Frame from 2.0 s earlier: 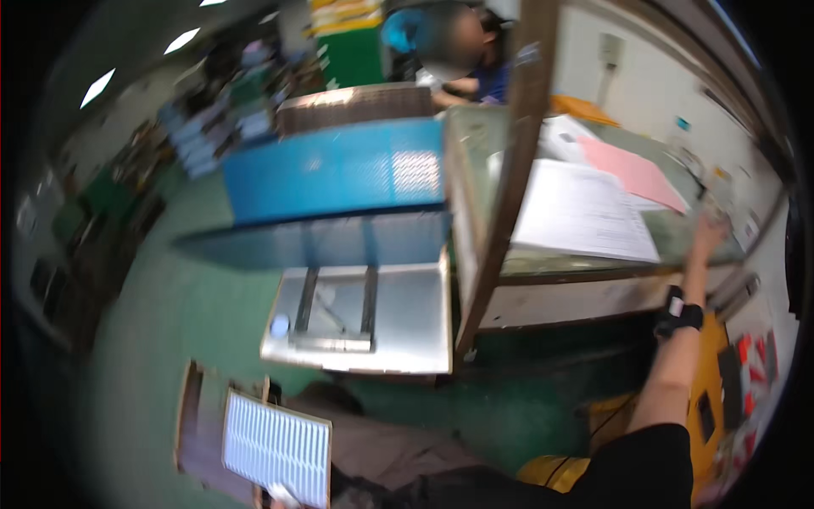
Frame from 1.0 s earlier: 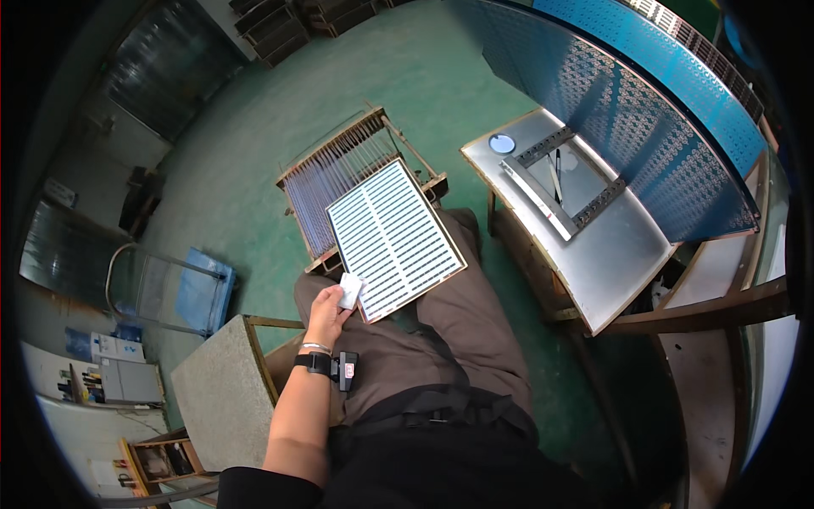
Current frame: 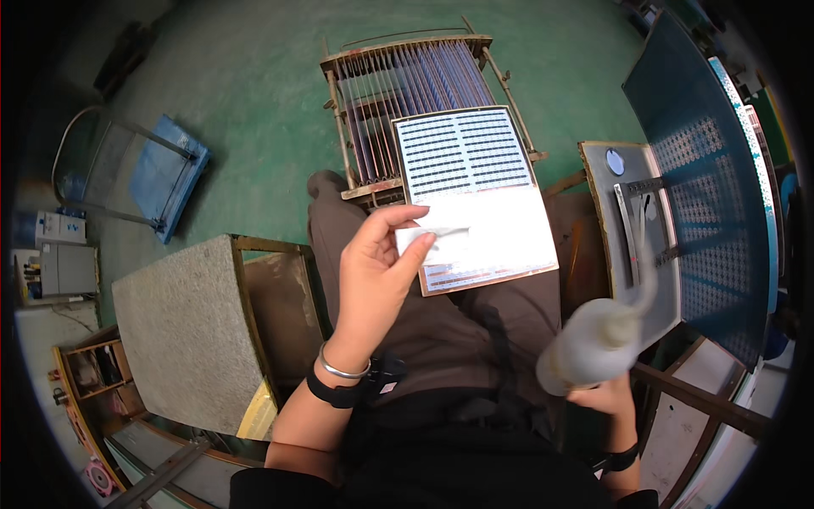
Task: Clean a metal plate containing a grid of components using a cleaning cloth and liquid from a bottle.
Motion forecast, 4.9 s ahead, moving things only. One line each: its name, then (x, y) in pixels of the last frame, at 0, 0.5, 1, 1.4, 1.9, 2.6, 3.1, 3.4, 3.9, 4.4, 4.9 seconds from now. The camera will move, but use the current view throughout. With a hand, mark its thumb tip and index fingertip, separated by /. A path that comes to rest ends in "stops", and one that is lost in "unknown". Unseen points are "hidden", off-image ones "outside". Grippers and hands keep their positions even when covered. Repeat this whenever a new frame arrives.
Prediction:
metal plate with component grid: (473, 197) (473, 197) (473, 197) (473, 197) (473, 197) (473, 197) (473, 197) (473, 197) (473, 197) (477, 189) (521, 241)
small white cleaning cloth: (427, 242) (483, 230) (494, 224) (498, 228) (445, 297) (485, 317) (498, 326) (517, 323) (523, 331) (532, 299) (460, 320)
plastic squeeze bottle: (590, 346) (524, 334) (522, 332) (528, 332) (670, 321) (663, 312) stops
left hand: (430, 236)/(424, 208) (472, 228)/(476, 206) (481, 220)/(482, 200) (482, 223)/(486, 203) (434, 283)/(439, 270) (481, 310)/(490, 294) (494, 319)/(506, 296) (509, 330)/(522, 288) (489, 313)/(495, 286) (432, 252)/(435, 242) (464, 273)/(473, 262)
right hand: (566, 401)/(587, 329) (521, 386)/(528, 315) (518, 381)/(525, 314) (521, 382)/(529, 313) (653, 313)/(674, 316) (583, 335)/(580, 326) (511, 335)/(512, 329) (529, 323)/(532, 317) (523, 337)/(532, 328) (532, 300)/(534, 293) (469, 329)/(464, 318)

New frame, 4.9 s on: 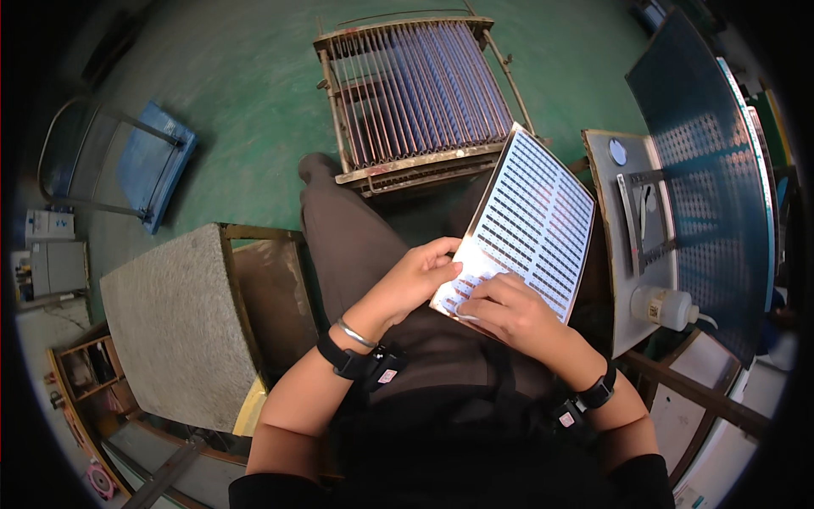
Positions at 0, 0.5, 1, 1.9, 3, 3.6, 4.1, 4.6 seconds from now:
small white cleaning cloth: (463, 314) (476, 292) (472, 282) (477, 289) (473, 288) (463, 287) (464, 297) (480, 267)
left hand: (467, 265)/(476, 254) (462, 242)/(490, 242) (446, 225)/(497, 243) (437, 225)/(496, 241) (441, 227)/(496, 240) (444, 226)/(498, 242) (442, 231)/(496, 248) (439, 231)/(495, 246)
right hand: (472, 324)/(468, 312) (480, 310)/(479, 292) (478, 304)/(474, 288) (482, 306)/(476, 288) (477, 308)/(475, 291) (476, 304)/(465, 287) (470, 313)/(470, 302) (480, 284)/(486, 273)

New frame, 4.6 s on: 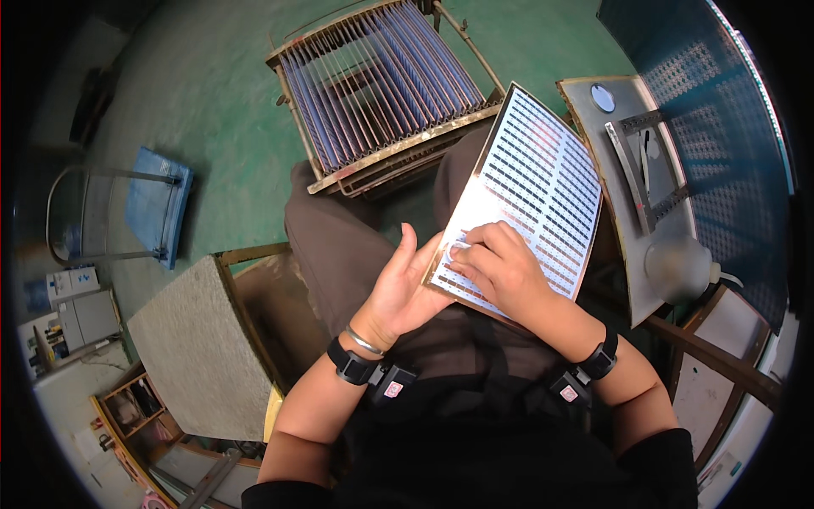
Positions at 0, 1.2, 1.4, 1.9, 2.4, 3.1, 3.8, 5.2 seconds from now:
small white cleaning cloth: (455, 252) (465, 286) (454, 279) (459, 282) (459, 285) (489, 292) (488, 290) (453, 293)
left hand: (403, 222)/(471, 226) (413, 220)/(482, 223) (413, 221)/(481, 223) (413, 220)/(479, 220) (416, 223)/(482, 225) (457, 247)/(485, 226) (453, 244)/(478, 226) (424, 233)/(475, 229)
right hand: (460, 269)/(462, 257) (474, 299)/(465, 287) (466, 295)/(459, 283) (465, 300)/(459, 286) (466, 302)/(458, 287) (487, 311)/(489, 297) (487, 306)/(489, 293) (460, 306)/(460, 297)

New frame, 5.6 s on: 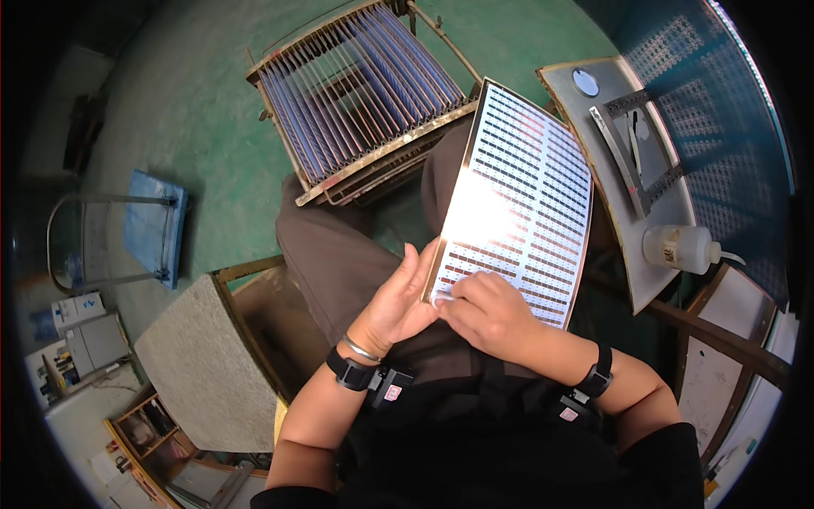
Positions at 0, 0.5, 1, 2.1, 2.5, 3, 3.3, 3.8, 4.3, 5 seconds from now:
metal plate with component grid: (515, 206) (514, 205) (468, 181) (454, 151) (453, 152) (454, 149) (445, 153) (416, 186) (418, 185) (442, 236)
small white cleaning cloth: (443, 300) (523, 333) (595, 201) hidden hidden hidden hidden hidden hidden hidden
right hand: (449, 313)/(450, 305) (524, 349)/(522, 340) (606, 194)/(599, 186) (558, 133)/(530, 131) (561, 134)/(531, 131) (563, 132)/(533, 132) (567, 142)/(542, 147) (551, 171)/(533, 188) (550, 170)/(530, 186) (551, 168)/(547, 150)

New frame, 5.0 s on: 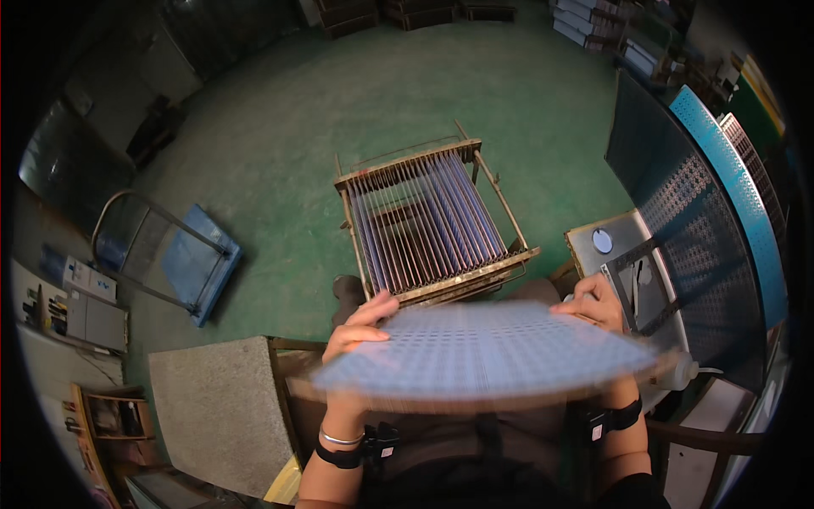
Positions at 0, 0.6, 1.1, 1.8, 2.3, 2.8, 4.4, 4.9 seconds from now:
metal plate with component grid: (481, 356) (494, 306) (472, 298) (472, 301) (469, 284) (468, 275) (513, 169) (508, 163)
left hand: (382, 342)/(383, 331) (406, 335)/(414, 310) (393, 324)/(398, 302) (381, 322)/(384, 302) (381, 325)/(385, 310) (382, 335)/(384, 326) (409, 327)/(417, 321) (412, 328)/(420, 323)
right hand: (560, 317)/(559, 305) (568, 274)/(578, 248) (568, 308)/(549, 311) (562, 314)/(545, 315) (559, 319)/(545, 316) (558, 333)/(548, 328) (546, 193)/(548, 198) (538, 184)/(547, 194)

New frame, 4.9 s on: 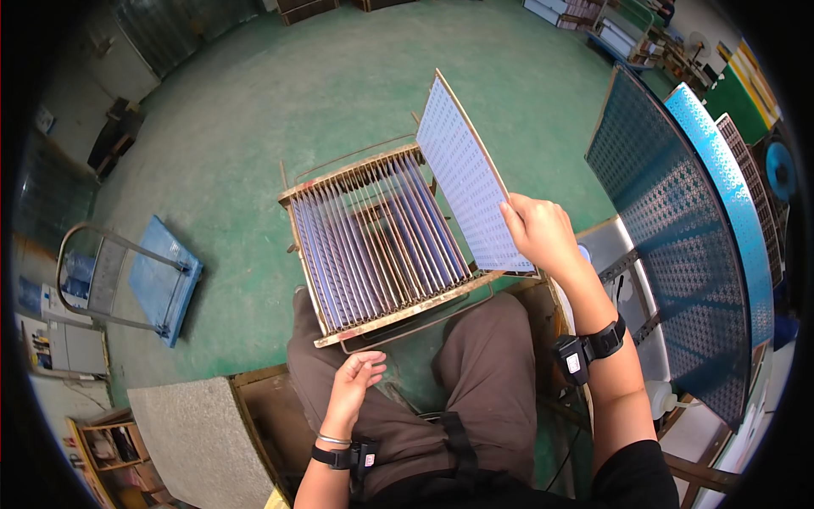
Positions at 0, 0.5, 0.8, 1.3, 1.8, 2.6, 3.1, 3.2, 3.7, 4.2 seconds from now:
metal plate with component grid: (471, 178) (468, 185) (455, 205) (446, 207) hidden hidden hidden hidden hidden hidden
metal plate with component grid: hidden hidden hidden hidden (473, 229) (406, 352) (404, 354) (402, 355) (427, 359) (435, 358)
right hand: (507, 207)/(517, 217) (490, 189)/(499, 198) (469, 223)/(481, 228) (463, 238)/(467, 242) (602, 248)/(592, 264) (525, 334)/(507, 337) (517, 344)/(501, 349) (514, 342)/(499, 349) (535, 319)/(522, 337) (543, 330)/(533, 348)

